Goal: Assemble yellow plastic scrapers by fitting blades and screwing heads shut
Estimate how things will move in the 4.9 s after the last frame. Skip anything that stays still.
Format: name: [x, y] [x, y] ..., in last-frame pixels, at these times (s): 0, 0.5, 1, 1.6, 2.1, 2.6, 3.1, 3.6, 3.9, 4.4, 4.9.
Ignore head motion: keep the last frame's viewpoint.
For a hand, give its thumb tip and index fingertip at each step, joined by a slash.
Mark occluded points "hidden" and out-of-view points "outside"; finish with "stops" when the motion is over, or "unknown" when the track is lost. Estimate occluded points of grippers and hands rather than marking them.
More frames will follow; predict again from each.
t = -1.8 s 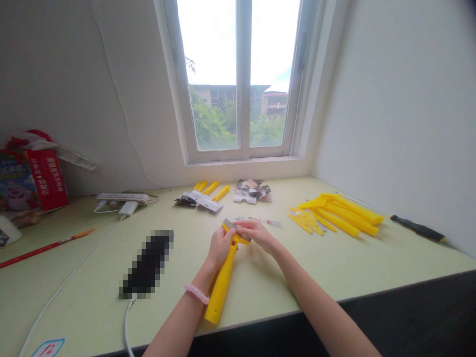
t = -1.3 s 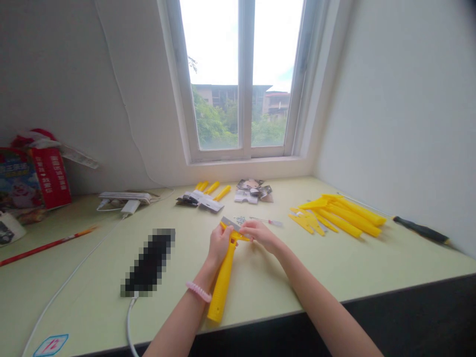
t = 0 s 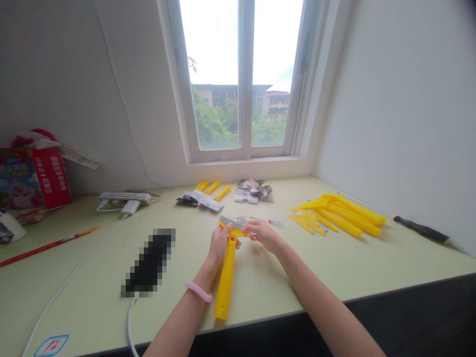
metal scraper blade: [231, 223] [231, 225] [231, 225] [233, 226] [233, 227] [233, 227] [234, 227] [226, 224] stops
yellow plastic clamp plate: [302, 223] [302, 223] [302, 223] [302, 223] [301, 222] [303, 224] [274, 210] [237, 224] [235, 226] stops
left hand: [232, 223]/[234, 226] [231, 224]/[233, 228] [229, 223]/[230, 228] [230, 225]/[231, 230] [231, 225]/[232, 230] [231, 226]/[232, 230] [231, 226]/[232, 230] [230, 225]/[232, 229] [228, 224]/[231, 229] [229, 225]/[232, 230] [220, 223]/[223, 227]
right hand: [244, 231]/[248, 233] [244, 232]/[247, 233] [243, 223]/[243, 227] [306, 215]/[298, 215] [298, 216]/[293, 219] [301, 223]/[299, 221] [269, 208]/[266, 199] [239, 222]/[239, 222] [237, 226]/[236, 230] stops

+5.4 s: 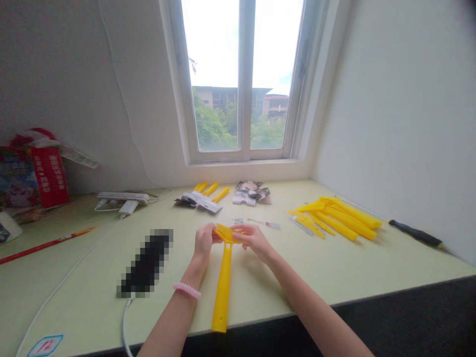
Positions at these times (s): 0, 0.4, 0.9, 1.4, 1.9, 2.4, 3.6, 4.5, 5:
yellow plastic scraper handle: [224, 284] [221, 285] [219, 285] [213, 283] [215, 281] [215, 281] [219, 277] [222, 281] [221, 281]
yellow plastic clamp plate: [226, 234] [224, 235] [226, 236] [229, 236] [232, 233] [231, 233] [231, 233] [238, 239] [238, 240]
left hand: [216, 226]/[221, 229] [216, 227]/[220, 229] [218, 226]/[219, 230] [224, 224]/[225, 229] [234, 227]/[239, 235] [235, 231]/[238, 236] [232, 234]/[233, 230] [237, 241]/[240, 233] [237, 242]/[242, 232]
right hand: [233, 235]/[228, 230] [230, 237]/[227, 229] [230, 239]/[227, 229] [230, 239]/[234, 241] [232, 237]/[235, 240] [231, 236]/[235, 240] [254, 228]/[249, 226] [236, 225]/[236, 224] [232, 232]/[231, 234]

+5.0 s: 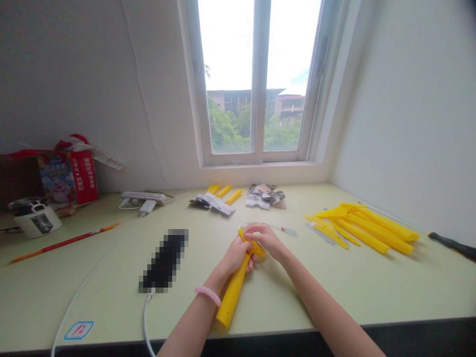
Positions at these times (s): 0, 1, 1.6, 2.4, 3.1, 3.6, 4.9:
yellow plastic clamp plate: [252, 244] [251, 242] [251, 242] [243, 236] stops
left hand: [252, 246]/[256, 236] [251, 244]/[254, 239] [251, 245]/[254, 239] [245, 238]/[245, 233] stops
right hand: [247, 235]/[245, 237] [246, 233]/[248, 234] [246, 235]/[246, 236] [263, 228]/[259, 228] [262, 228]/[260, 229] [251, 240]/[250, 240] [254, 236]/[253, 233]

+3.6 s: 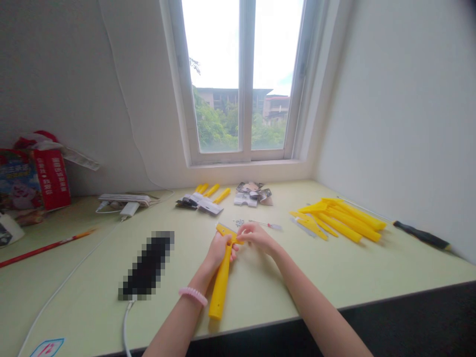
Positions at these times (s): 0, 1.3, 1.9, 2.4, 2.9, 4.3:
yellow plastic scraper handle: [222, 278] [222, 277] [220, 277] [223, 272] [220, 282] [215, 248]
yellow plastic clamp plate: [229, 234] [230, 233] [230, 232] [235, 230] [235, 228] [221, 215]
left hand: [233, 236]/[234, 234] [232, 234]/[232, 233] [233, 233]/[236, 234] [229, 230]/[220, 214] [231, 252]/[246, 231] [223, 224]/[214, 214]
right hand: [239, 238]/[237, 238] [241, 234]/[240, 231] [241, 237]/[240, 237] [247, 231]/[247, 231] [246, 229]/[249, 229] [248, 225]/[243, 224]

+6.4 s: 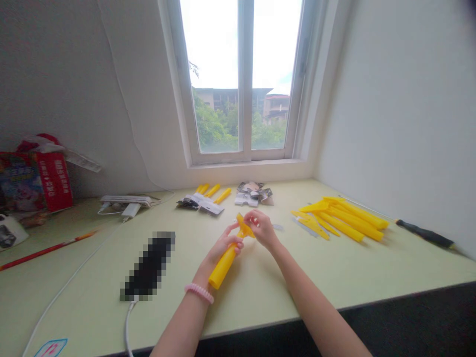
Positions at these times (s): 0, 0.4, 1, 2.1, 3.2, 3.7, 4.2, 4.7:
yellow plastic clamp plate: [245, 226] [244, 226] [236, 221] stops
small clear-handled screwdriver: [277, 227] [277, 227] [277, 227] [256, 213] [256, 217] stops
left hand: [242, 241]/[241, 222] [241, 241]/[240, 221] [235, 232]/[228, 218] [234, 234]/[228, 219] [236, 235]/[231, 220] stops
right hand: [247, 220]/[245, 223] [245, 222]/[244, 224] [269, 224]/[268, 219] [257, 212]/[257, 211] [258, 213]/[259, 218] [264, 211]/[261, 212] stops

